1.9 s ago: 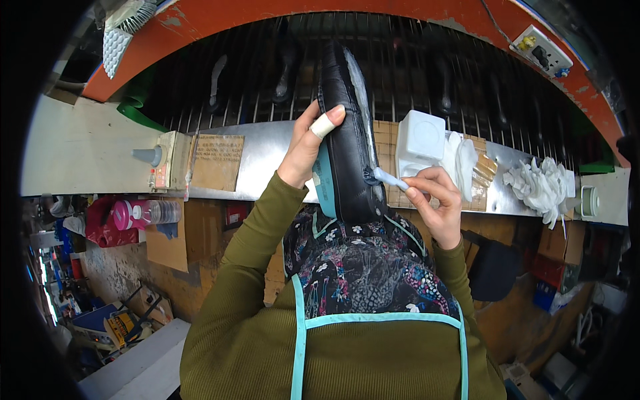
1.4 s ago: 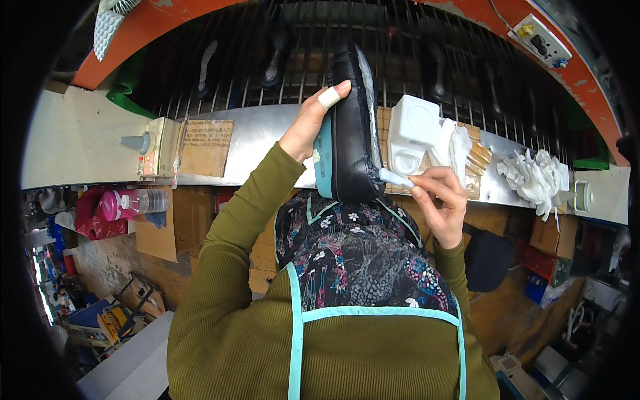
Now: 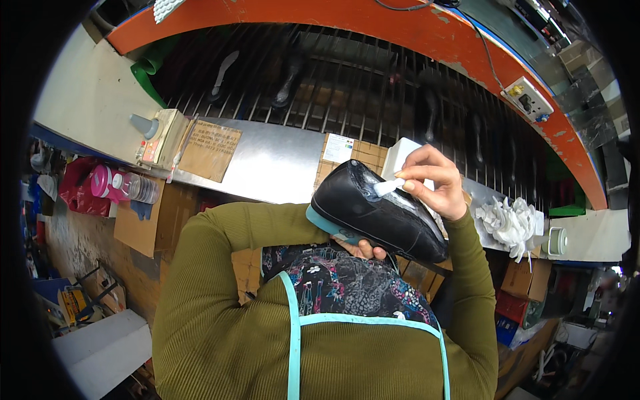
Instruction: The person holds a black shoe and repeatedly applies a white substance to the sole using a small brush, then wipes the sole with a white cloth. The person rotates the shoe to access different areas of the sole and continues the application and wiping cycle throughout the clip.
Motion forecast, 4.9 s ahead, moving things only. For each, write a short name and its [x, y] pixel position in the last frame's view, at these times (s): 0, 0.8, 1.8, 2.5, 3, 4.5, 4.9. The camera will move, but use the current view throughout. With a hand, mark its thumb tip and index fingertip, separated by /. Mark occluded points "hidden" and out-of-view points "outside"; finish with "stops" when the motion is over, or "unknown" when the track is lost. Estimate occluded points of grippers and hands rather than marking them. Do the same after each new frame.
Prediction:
black shoe on a teal last: [378, 213] [361, 221] [327, 155] [368, 150] [369, 155] [256, 149] [248, 145]
small white brush: [392, 185] [446, 169] [407, 212] [415, 181] [414, 155] [406, 220] [411, 222]
left hand: [386, 206]/[396, 247] [358, 179]/[380, 224] [295, 129]/[330, 130] [333, 125]/[375, 130] [336, 122]/[374, 128] [243, 133]/[281, 147] [254, 137]/[271, 146]
right hand: [403, 187]/[399, 175] [444, 181]/[439, 173] [406, 217]/[402, 221] [405, 199]/[416, 188] [409, 175]/[416, 165] [418, 212]/[419, 212] [441, 184]/[451, 187]

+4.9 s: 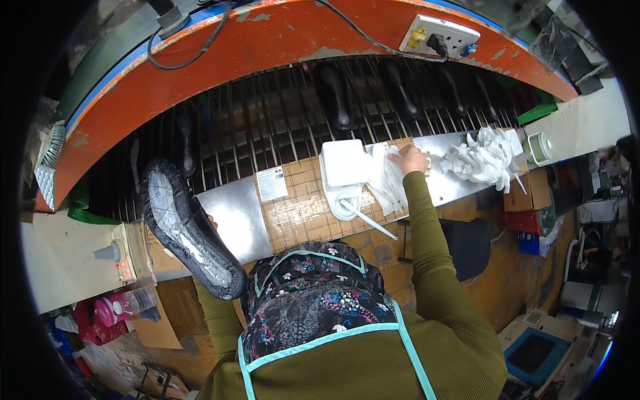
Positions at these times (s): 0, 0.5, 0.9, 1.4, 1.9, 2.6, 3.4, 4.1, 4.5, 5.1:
black shoe on a teal last: [190, 230] [196, 227] [266, 188] [330, 208] [310, 200] [301, 195] [274, 198] [281, 196] [273, 202] [281, 200]
white sole-shaped cloth piece: [396, 165] [397, 176] [377, 310] [330, 236] [301, 166] [286, 192] [259, 200] [272, 204] [259, 216] [281, 205]
left hand: [191, 219]/[208, 219] [187, 221]/[214, 214] [212, 182]/[259, 152] [274, 200]/[331, 159] [257, 198]/[301, 157] [243, 188]/[299, 156] [217, 192]/[268, 153] [226, 188]/[274, 155] [218, 196]/[266, 157] [230, 220]/[272, 172]
right hand: [392, 155]/[404, 153] [404, 186]/[410, 181] [390, 307]/[402, 297] [343, 200]/[350, 178] [324, 149]/[339, 110] [314, 220]/[311, 223] [323, 259]/[313, 257] [303, 251]/[315, 246] [301, 271]/[282, 228] [305, 175]/[292, 139]

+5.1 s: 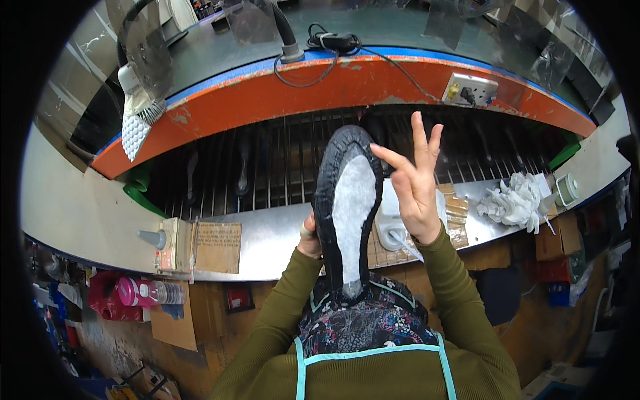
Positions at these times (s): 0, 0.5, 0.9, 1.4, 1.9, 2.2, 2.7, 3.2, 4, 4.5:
black shoe on a teal last: [348, 212] [346, 203] [344, 205] [327, 222] [327, 221] [347, 227] [364, 217] [339, 210] [340, 205] [310, 208]
small white brush: [408, 248] [408, 248] [406, 245] [404, 242] [411, 243] [412, 236] [387, 174] [369, 240] [358, 150] [334, 167]
white sole-shaped cloth piece: [352, 210] [349, 196] [347, 200] [325, 205] [326, 207] [347, 213] [365, 207] [336, 192] [340, 198] [308, 199]
left hand: [305, 218]/[342, 191] [307, 213]/[343, 184] [305, 209]/[340, 186] [288, 208]/[324, 194] [286, 210]/[321, 190] [313, 211]/[341, 203] [324, 201]/[361, 192] [300, 193]/[339, 183] [303, 202]/[335, 191] [277, 204]/[310, 188]
right hand: [381, 179]/[372, 156] [354, 161]/[362, 154] [343, 180]/[376, 121] [406, 249]/[412, 243] [416, 245]/[416, 249] [415, 243]/[417, 239] [405, 192]/[408, 183] [386, 241]/[388, 230] [372, 161]/[376, 156] [353, 177]/[355, 166]

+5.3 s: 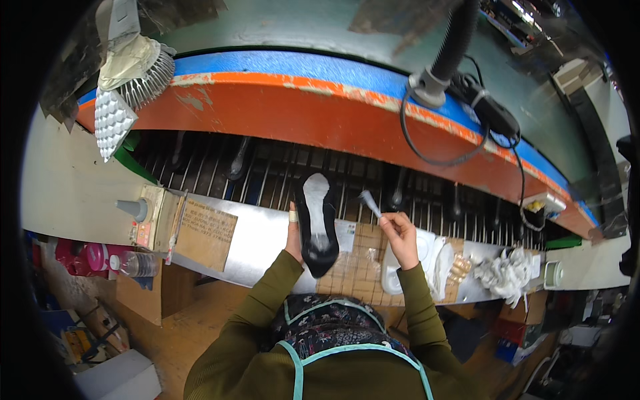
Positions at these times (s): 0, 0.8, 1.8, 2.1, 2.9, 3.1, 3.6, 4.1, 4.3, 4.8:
black shoe on a teal last: [318, 220] [310, 157] stops
black shoe on a teal last: [397, 187] [403, 168] [346, 309] [298, 288] [330, 317] [354, 298] [409, 311] [409, 330] [409, 330] [403, 326]
small white brush: [372, 206] hidden [439, 279] [412, 290] [402, 286] [407, 287] [424, 325] [448, 276] [466, 263] [438, 287]
white sole-shaped cloth piece: [317, 202] [310, 147] stops
left hand: [289, 201]/[323, 202] [324, 193]/[335, 197] [331, 334]/[348, 297] [295, 309]/[291, 273] [325, 323]/[309, 263] [325, 289]/[327, 238] [383, 312]/[393, 289] [384, 329]/[394, 329] [383, 326]/[393, 323] [380, 321]/[390, 326]
right hand: [382, 219]/[380, 220] [395, 184]/[413, 170] [442, 284]/[438, 278] [417, 296]/[419, 292] [406, 289]/[402, 291] [411, 293]/[407, 291] [426, 334]/[435, 328] [448, 294]/[460, 285] [465, 281]/[477, 274] [446, 297]/[451, 289]

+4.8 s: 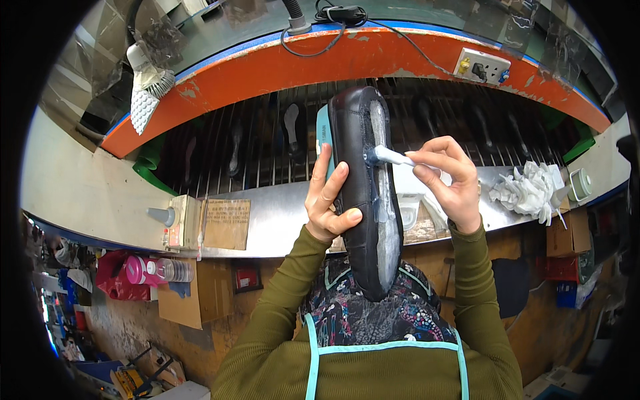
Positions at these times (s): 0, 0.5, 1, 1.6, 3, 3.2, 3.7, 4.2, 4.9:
black shoe on a teal last: [366, 192] [362, 186] [362, 187] [363, 183] [362, 184] [357, 185] [355, 185] [352, 182] [359, 189]
small white brush: [396, 157] [396, 188] [393, 209] [394, 187] [393, 190] [400, 222] [383, 184] [386, 193] [400, 210]
left hand: [360, 213]/[358, 200] [360, 198]/[357, 185] [360, 185]/[356, 175] [359, 181]/[359, 177] [355, 174]/[340, 146] [351, 178]/[337, 147] [354, 180]/[343, 150] [348, 175]/[336, 145] [357, 186]/[337, 147]
right hand: [414, 169]/[409, 153] [414, 192]/[407, 179] [411, 210]/[405, 198] [415, 193]/[408, 181] [411, 205]/[405, 196] [412, 231]/[408, 219] [402, 197]/[397, 185] [401, 203]/[396, 191] [413, 219]/[408, 206]

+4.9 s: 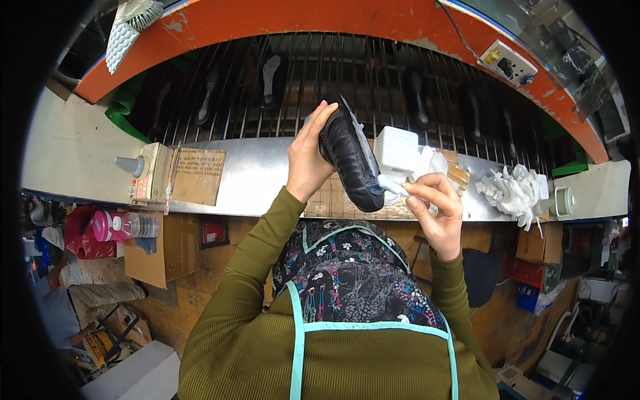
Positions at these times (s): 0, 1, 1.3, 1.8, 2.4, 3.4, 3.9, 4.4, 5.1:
black shoe on a teal last: [350, 155] [357, 171] [360, 180] [364, 193] [255, 169] [372, 157] [356, 159] [351, 148] [354, 158]
small white brush: [395, 187] [356, 139] [360, 149] [388, 182] [397, 193] [408, 148] [404, 85] [396, 102] [397, 110]
left hand: [348, 151]/[335, 105] [372, 227]/[382, 185] [365, 239]/[382, 199] [359, 249]/[375, 216] [194, 167]/[282, 115] [356, 163]/[365, 132] [343, 179]/[351, 134] [339, 146]/[353, 119] [340, 131]/[358, 130]
right hand: [407, 198]/[405, 184] [373, 142]/[366, 128] [375, 152]/[368, 138] [399, 173]/[393, 163] [404, 199]/[406, 199] [421, 167]/[426, 154] [415, 107]/[418, 95] [408, 113]/[411, 101] [411, 120]/[414, 109]

